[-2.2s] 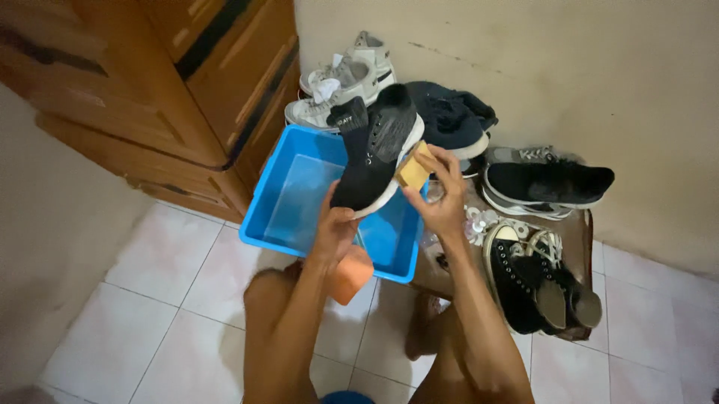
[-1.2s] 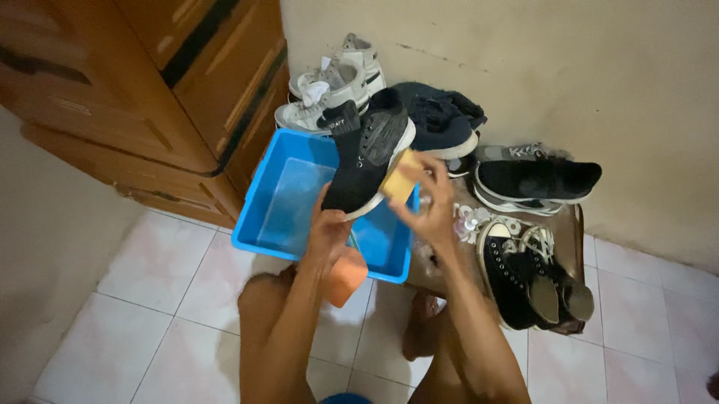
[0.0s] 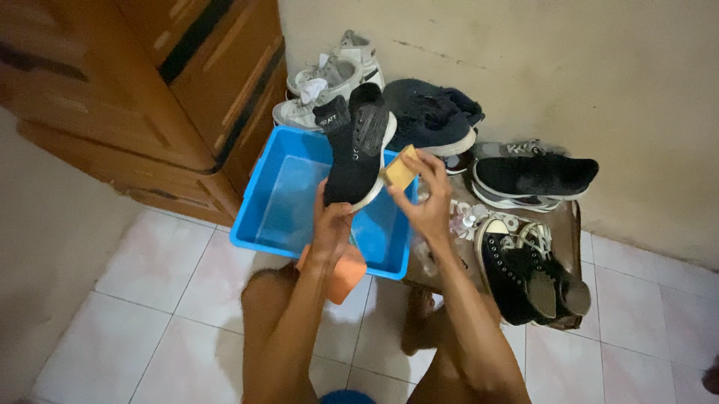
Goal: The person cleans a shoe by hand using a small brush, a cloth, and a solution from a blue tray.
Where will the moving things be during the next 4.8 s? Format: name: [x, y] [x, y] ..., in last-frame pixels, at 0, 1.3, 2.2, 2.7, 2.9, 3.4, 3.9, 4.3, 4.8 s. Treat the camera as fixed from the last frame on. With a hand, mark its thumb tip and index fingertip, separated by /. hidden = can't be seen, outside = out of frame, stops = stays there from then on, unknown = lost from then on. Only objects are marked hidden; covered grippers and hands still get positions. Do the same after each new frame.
black and grey sneaker with white sole: [358, 148] [358, 144] [387, 161] [363, 161] [352, 161] [339, 159] [346, 159] stops
wooden block brush: [400, 169] [388, 184] [472, 157] [439, 158] [425, 158] [401, 156] [386, 168] [374, 175] [366, 180]
left hand: [353, 205]/[338, 180] [352, 200]/[342, 177] [297, 189]/[334, 173] [325, 191]/[318, 181] [331, 193]/[314, 179] [325, 192]/[305, 188] [333, 193]/[312, 185] stops
right hand: [393, 188]/[405, 160] [374, 205]/[388, 174] [498, 161]/[468, 148] [462, 152]/[457, 150] [419, 166]/[436, 148] [380, 172]/[411, 147] [363, 189]/[390, 159] [354, 194]/[377, 167] [347, 208]/[369, 173]

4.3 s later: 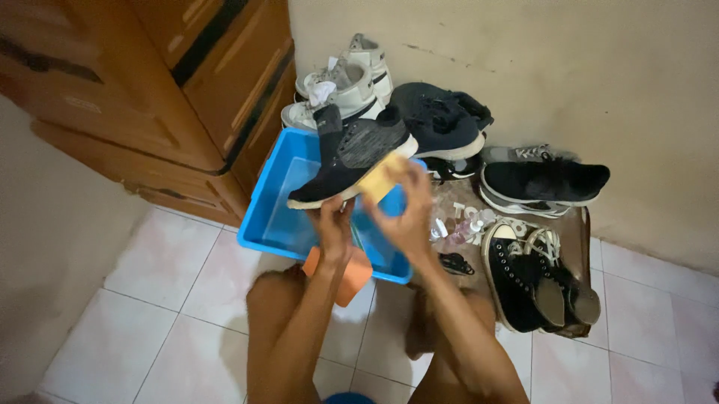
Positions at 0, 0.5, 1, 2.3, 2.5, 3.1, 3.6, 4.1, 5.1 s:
black and grey sneaker with white sole: [355, 158] [353, 158] [350, 158] [350, 163] [351, 163] [354, 166] [351, 166] [345, 165] [336, 161]
wooden block brush: [382, 177] [374, 182] [408, 157] [394, 174] [430, 154] [434, 159] [413, 178] [397, 175] [419, 150]
left hand: [340, 194]/[319, 189] [342, 190]/[321, 185] [338, 195]/[317, 187] [334, 199]/[319, 183] [335, 204]/[318, 182] [329, 204]/[317, 179] [329, 202]/[313, 182] [330, 202]/[319, 190] [318, 197]/[310, 199]
right hand: [361, 196]/[385, 170] [355, 210]/[377, 175] [389, 172]/[413, 151] [375, 196]/[395, 165] [411, 169]/[434, 149] [418, 172]/[440, 154] [399, 196]/[419, 171] [379, 196]/[404, 168] [401, 161]/[424, 144]

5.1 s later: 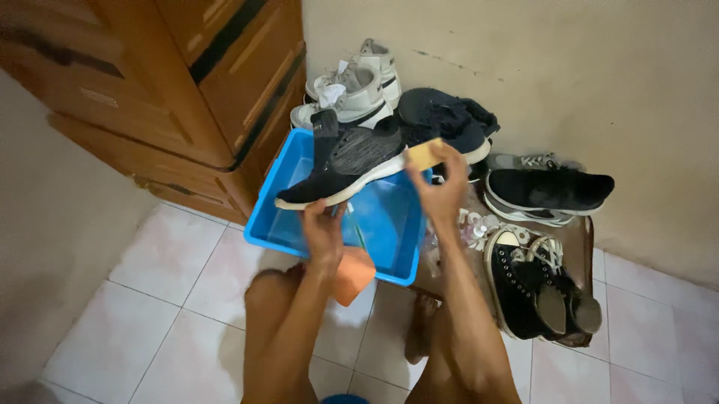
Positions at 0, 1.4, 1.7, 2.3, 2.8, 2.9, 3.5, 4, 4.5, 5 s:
black and grey sneaker with white sole: [344, 163] [306, 185] [304, 185] [302, 187] [300, 184] [298, 182] [315, 171] [300, 172] [275, 177] [273, 176]
wooden block brush: [425, 155] [382, 188] [379, 194] [378, 193] [390, 179] [382, 192] [398, 189] [396, 183] [380, 221] [386, 218]
left hand: [324, 198]/[317, 199] [350, 190]/[324, 180] [350, 192]/[325, 182] [347, 189]/[320, 177] [344, 189]/[317, 177] [343, 188]/[313, 180] [320, 181]/[330, 173] [328, 178]/[301, 177] [319, 180]/[266, 186] [302, 186]/[269, 182]
right hand: [407, 165]/[431, 149] [365, 211]/[387, 178] [364, 212]/[387, 181] [361, 219]/[380, 185] [376, 196]/[395, 170] [367, 216]/[385, 183] [394, 205]/[401, 180] [390, 195]/[406, 164] [380, 241]/[375, 198] [369, 232]/[370, 230]

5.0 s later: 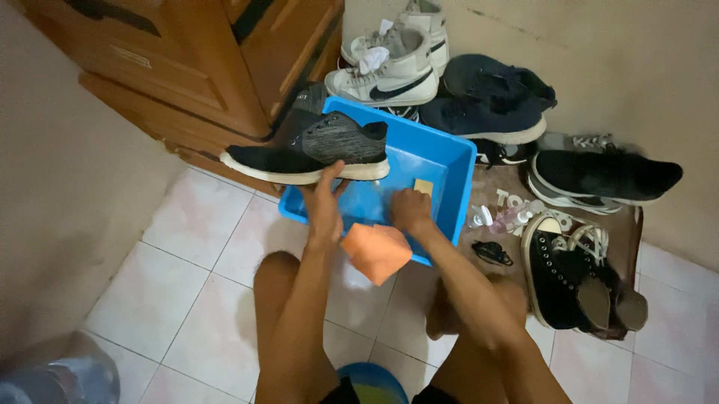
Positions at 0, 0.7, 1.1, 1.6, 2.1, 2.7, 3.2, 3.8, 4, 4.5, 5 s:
black and grey sneaker with white sole: [311, 147] [317, 141] [328, 138] [369, 135] [366, 136] [358, 135] [356, 139] [358, 141] [356, 139] [359, 138] [364, 134]
toothbrush: [398, 200] [399, 189] [431, 182] [441, 176] [428, 175] [432, 161] [467, 145] [467, 144] [457, 150] [460, 154] [409, 177]
left hand: [344, 160]/[306, 153] [327, 153]/[291, 156] [332, 150]/[295, 157] [371, 159]/[349, 158] [369, 165]/[351, 158] [361, 168]/[350, 157] [355, 170]/[342, 153] [354, 172]/[344, 153] [348, 169]/[342, 150] [345, 168]/[340, 149] [343, 162]/[347, 150]
right hand: [401, 209]/[402, 206] [420, 202]/[425, 201] [449, 197]/[447, 203] [454, 193]/[440, 182] [440, 193]/[431, 179] [448, 190]/[441, 175] [477, 169]/[465, 156] [475, 169]/[465, 159] [468, 177]/[454, 168] [467, 181]/[456, 169] [418, 191]/[413, 192]

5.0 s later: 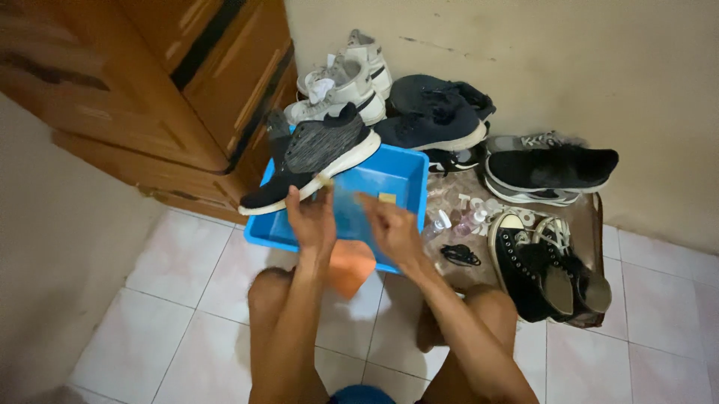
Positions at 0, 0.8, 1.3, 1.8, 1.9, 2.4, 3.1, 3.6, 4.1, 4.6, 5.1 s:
black and grey sneaker with white sole: [312, 159] [300, 162] [305, 162] [300, 161] [300, 160] [301, 159] [292, 159] [289, 163] stops
toothbrush: [344, 192] [375, 165] [361, 184] [375, 175] [377, 170] [382, 167] [381, 172] [367, 178] [370, 171] [345, 194] [356, 179]
left hand: [295, 187]/[299, 175] [297, 181]/[295, 180] [319, 182]/[304, 181] [301, 179]/[302, 178] [303, 179]/[306, 179] [296, 178]/[302, 169] [294, 174]/[291, 175] [300, 174]/[280, 181] [313, 173]/[286, 175] [319, 175]/[301, 172] [306, 179]/[293, 173]
right hand: [360, 204]/[358, 206] [398, 188]/[387, 175] [379, 196]/[368, 184] [395, 193]/[384, 182] [397, 192]/[387, 182] [402, 191]/[394, 182] [399, 192]/[388, 183] [390, 196]/[382, 185] [391, 197]/[379, 185] [367, 209]/[354, 201] [374, 197]/[367, 187]

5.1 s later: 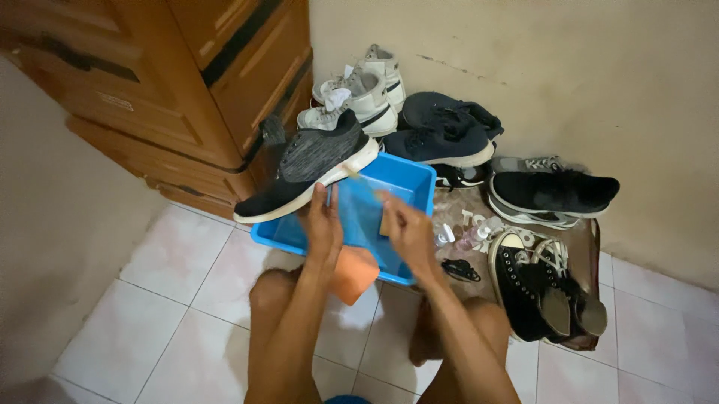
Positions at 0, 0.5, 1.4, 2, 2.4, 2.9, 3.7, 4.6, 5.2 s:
black and grey sneaker with white sole: [309, 167] [308, 168] [317, 160] [324, 155] [328, 151] [329, 146] [342, 138] [345, 142] [344, 149]
toothbrush: [368, 186] [392, 169] [371, 196] [377, 196] [373, 198] [374, 199] [381, 197] [388, 186] [390, 176]
left hand: [320, 182]/[307, 176] [316, 183]/[305, 176] [296, 177]/[315, 175] [304, 167]/[330, 153] [307, 171]/[331, 162] [301, 167]/[326, 154] [332, 193]/[337, 162] [326, 199]/[338, 167] [314, 199]/[344, 183]
right hand: [385, 205]/[379, 195] [414, 195]/[401, 187] [393, 215]/[384, 202] [397, 219]/[391, 206] [389, 220]/[381, 206] [394, 220]/[385, 210] [399, 214]/[390, 202] [404, 206]/[394, 197] [409, 197]/[399, 189]

